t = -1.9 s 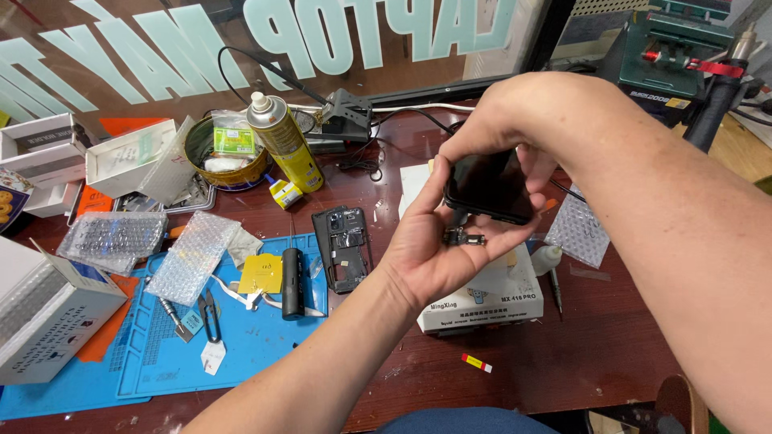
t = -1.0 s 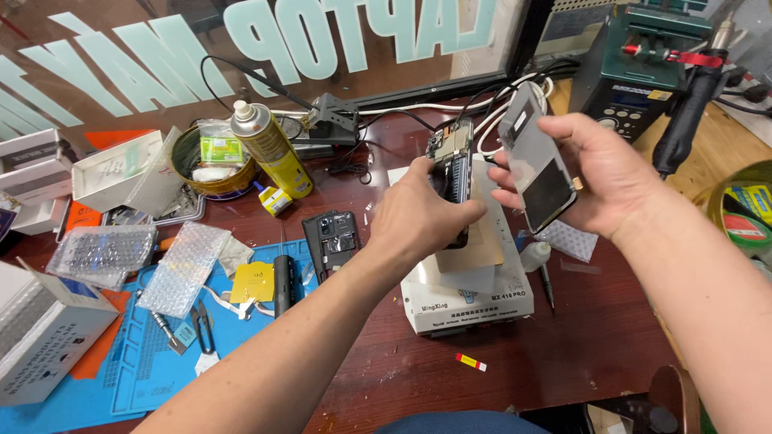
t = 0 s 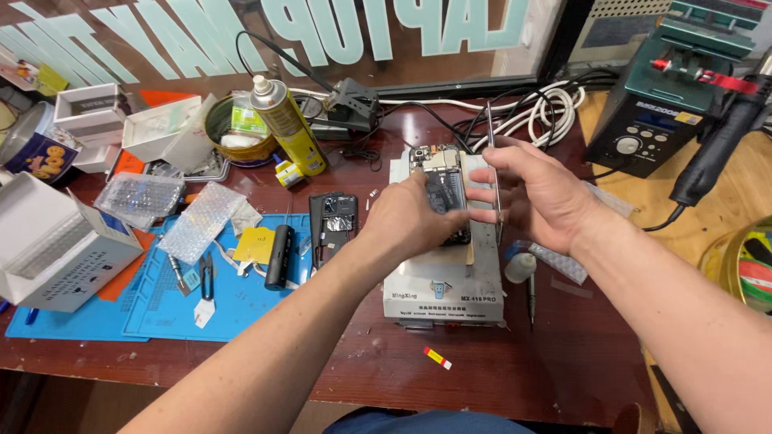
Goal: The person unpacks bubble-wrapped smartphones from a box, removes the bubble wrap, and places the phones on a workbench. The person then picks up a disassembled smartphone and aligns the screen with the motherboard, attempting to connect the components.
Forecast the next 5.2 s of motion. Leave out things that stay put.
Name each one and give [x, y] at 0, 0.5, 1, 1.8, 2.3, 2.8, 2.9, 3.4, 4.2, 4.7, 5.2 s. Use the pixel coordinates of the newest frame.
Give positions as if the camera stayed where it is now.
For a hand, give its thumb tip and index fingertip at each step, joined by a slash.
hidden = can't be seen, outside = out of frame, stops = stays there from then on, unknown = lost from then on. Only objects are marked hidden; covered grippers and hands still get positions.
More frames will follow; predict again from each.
black phone screen panel: [493, 175] [522, 209] [494, 179] [487, 179] [489, 182] [487, 186] stops
open phone body with exposed motherboard: [440, 193] [431, 184] [424, 189] [428, 185] [430, 187] [430, 188] [429, 186] [441, 192] stops
left hand: [467, 223]/[424, 188] [435, 234]/[451, 209] [435, 242]/[442, 227] [440, 243]/[451, 226] [434, 254]/[457, 236] [442, 255]/[455, 235] [444, 253]/[454, 235] [443, 194]/[444, 163] [446, 176]/[440, 164] stops
right hand: [493, 153]/[484, 155] [524, 194]/[518, 187] [493, 183]/[490, 171] [484, 186]/[480, 172] [485, 187]/[481, 174] [487, 191]/[482, 181] [489, 187]/[481, 180] [491, 188]/[483, 184] [487, 189]/[478, 183] stops

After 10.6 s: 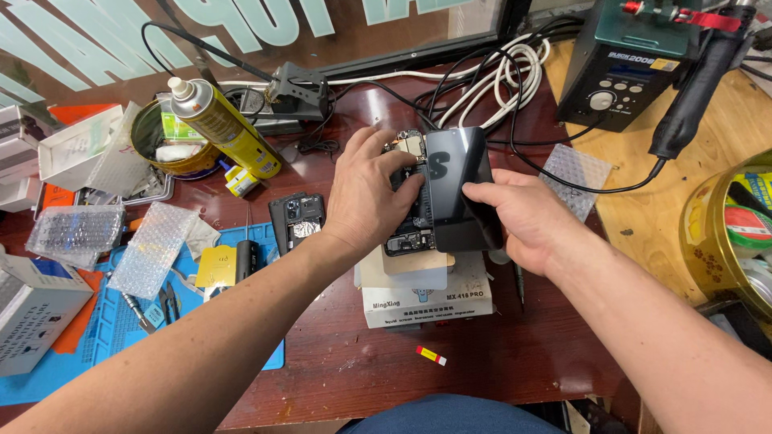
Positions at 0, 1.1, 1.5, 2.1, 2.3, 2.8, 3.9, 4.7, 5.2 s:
black phone screen panel: [461, 189] [469, 191] [468, 192] [471, 190] [470, 188] [490, 176] [449, 188] [518, 213] [538, 216]
open phone body with exposed motherboard: [414, 195] [413, 199] [414, 198] [401, 193] [401, 193] [405, 195] [398, 191] [408, 182] [398, 167]
left hand: [418, 181]/[412, 165] [422, 196]/[410, 161] [425, 195]/[415, 168] [441, 254]/[427, 210] [429, 256]/[409, 207] [446, 271]/[441, 221] [396, 199]/[391, 199] [400, 194]/[388, 190] [370, 159]/[390, 157]
right hand: [470, 186]/[457, 185] [471, 189]/[463, 184] [470, 188]/[463, 183] [473, 187]/[462, 183] [475, 186]/[465, 179] [493, 168]/[479, 166] [455, 181]/[435, 173] [506, 208]/[498, 198] [535, 215]/[534, 182]

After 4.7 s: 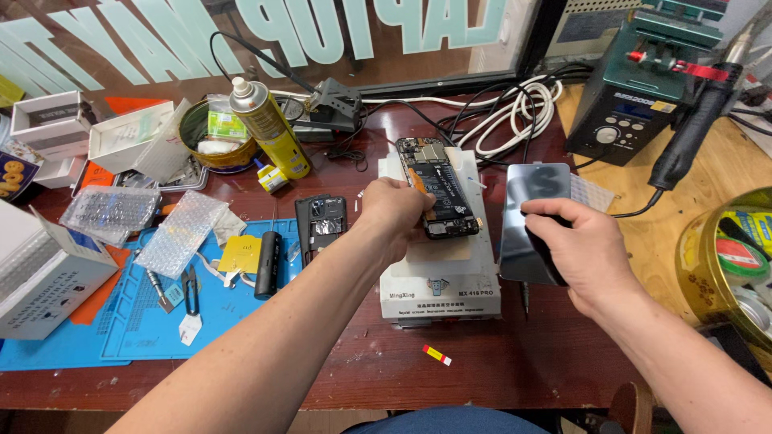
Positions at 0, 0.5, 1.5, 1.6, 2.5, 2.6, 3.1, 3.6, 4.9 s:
black phone screen panel: [534, 223] [552, 227] [445, 231] [447, 231] [449, 242] [447, 241] [444, 236] [434, 243] [444, 219]
open phone body with exposed motherboard: [437, 188] [429, 174] [439, 187] [439, 187] [439, 187] [439, 187] [434, 183] [423, 181] [420, 182]
left hand: [428, 197]/[417, 193] [405, 164]/[422, 164] [388, 230]/[382, 232] [392, 235]/[386, 232] [401, 231]/[393, 237] [401, 232]/[393, 237] [401, 233]/[393, 235] [401, 230]/[394, 233] [383, 222]/[388, 196]
right hand: [524, 217]/[517, 208] [550, 225]/[551, 197] [463, 236]/[464, 242] [473, 232]/[472, 244] [494, 241]/[498, 248] [505, 228]/[517, 222] [471, 195]/[468, 180] [426, 273]/[420, 223] [453, 240]/[425, 214]

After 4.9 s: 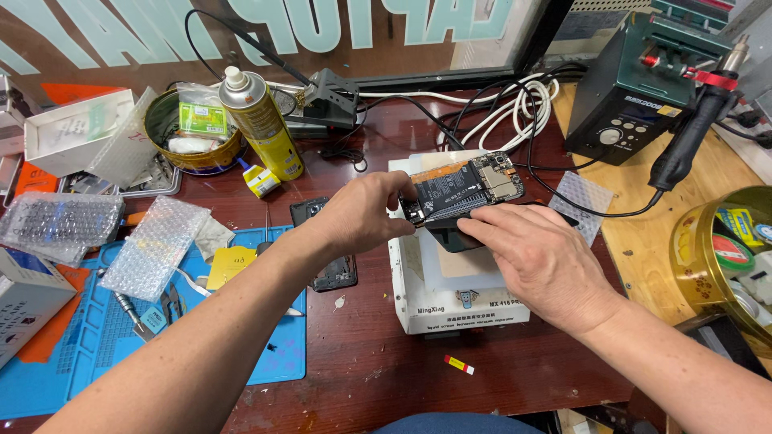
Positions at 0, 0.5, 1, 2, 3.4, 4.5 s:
left hand: [408, 229]/[409, 200] [399, 223]/[409, 200] [399, 225]/[404, 199] [422, 174]/[416, 161] [413, 211]/[410, 213] [419, 209]/[412, 210]
right hand: [499, 248]/[468, 221] [499, 246]/[470, 221] [494, 250]/[464, 227] [488, 235]/[453, 211] [479, 249]/[446, 221] [491, 274]/[448, 240]

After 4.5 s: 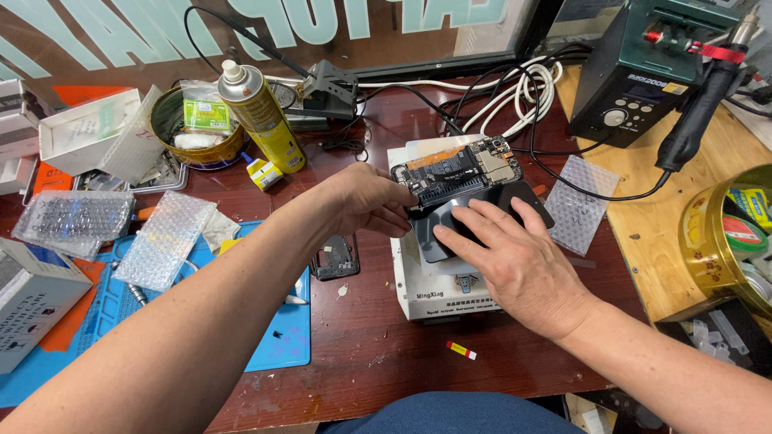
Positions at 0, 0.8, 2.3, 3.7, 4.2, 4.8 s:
black phone screen panel: [481, 221] [483, 214] [482, 206] [487, 216] [481, 204] [547, 157]
left hand: [416, 199]/[410, 201] [411, 204]/[413, 206] [413, 202]/[409, 201] [411, 201]/[412, 197] [408, 176]/[414, 165] [430, 171]/[418, 174]
right hand: [488, 262]/[444, 229] [482, 251]/[441, 217] [485, 240]/[442, 218] [494, 251]/[451, 221] [492, 236]/[455, 215] [579, 196]/[551, 160]

